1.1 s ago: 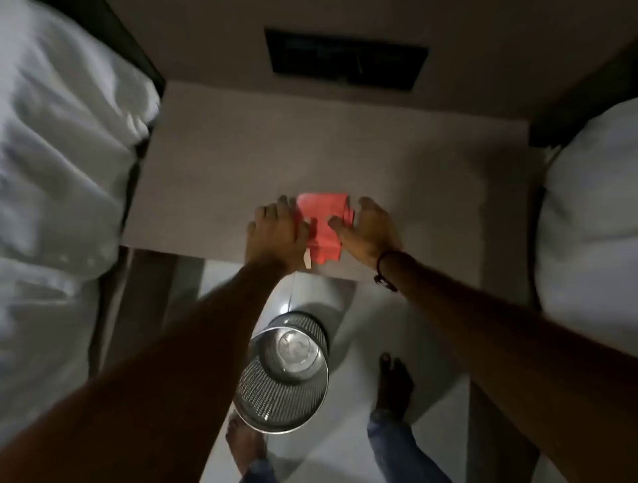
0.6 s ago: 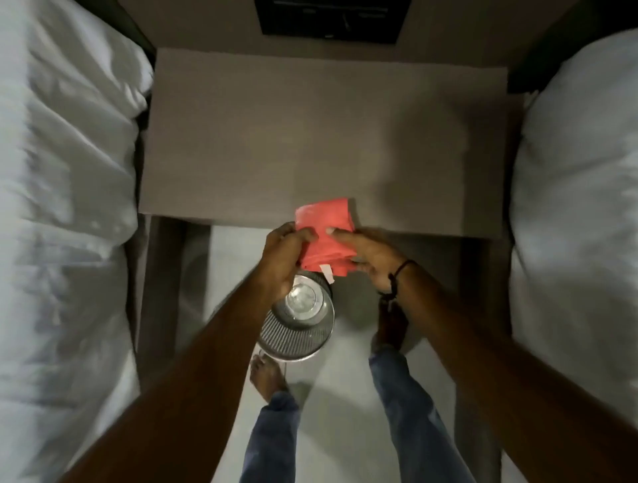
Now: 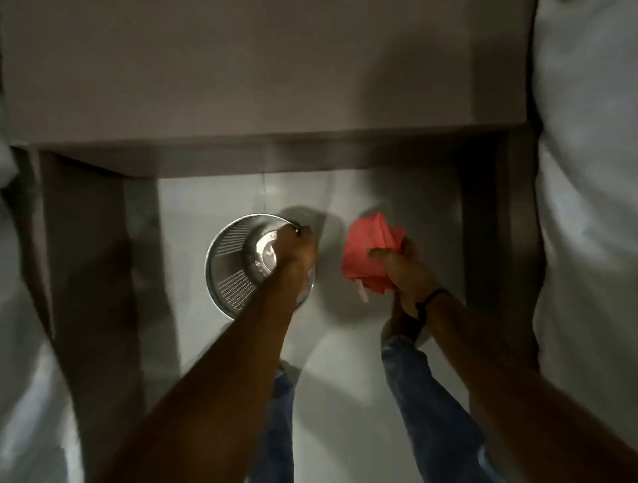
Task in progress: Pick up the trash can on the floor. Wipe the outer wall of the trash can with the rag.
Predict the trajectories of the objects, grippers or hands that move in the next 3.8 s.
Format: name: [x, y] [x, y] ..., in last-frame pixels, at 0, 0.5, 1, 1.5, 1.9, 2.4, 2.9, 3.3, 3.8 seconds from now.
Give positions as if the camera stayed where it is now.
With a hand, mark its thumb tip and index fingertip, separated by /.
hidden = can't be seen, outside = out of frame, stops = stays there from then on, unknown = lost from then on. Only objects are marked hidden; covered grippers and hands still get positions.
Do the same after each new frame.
red rag: [370, 253] [314, 251] [257, 249] [252, 251] [255, 257] [255, 269] [257, 267] [257, 272] [292, 237]
perforated metal trash can: [259, 265] [273, 257] [264, 262] [263, 275] [263, 283] [269, 287] [266, 289] [261, 290] [232, 267]
left hand: [302, 228]/[303, 240] [275, 269]/[259, 244] [203, 251]/[246, 243] [202, 258]/[254, 252] [206, 259]/[257, 254] [206, 269]/[254, 262] [209, 269]/[259, 260] [187, 248]/[246, 248] [270, 236]/[309, 265]
right hand: [367, 253]/[374, 238] [316, 268]/[309, 243] [259, 272]/[254, 231] [238, 260]/[246, 230] [250, 270]/[254, 240] [253, 291]/[254, 256] [255, 288]/[260, 251] [247, 290]/[259, 254] [279, 244]/[283, 226]

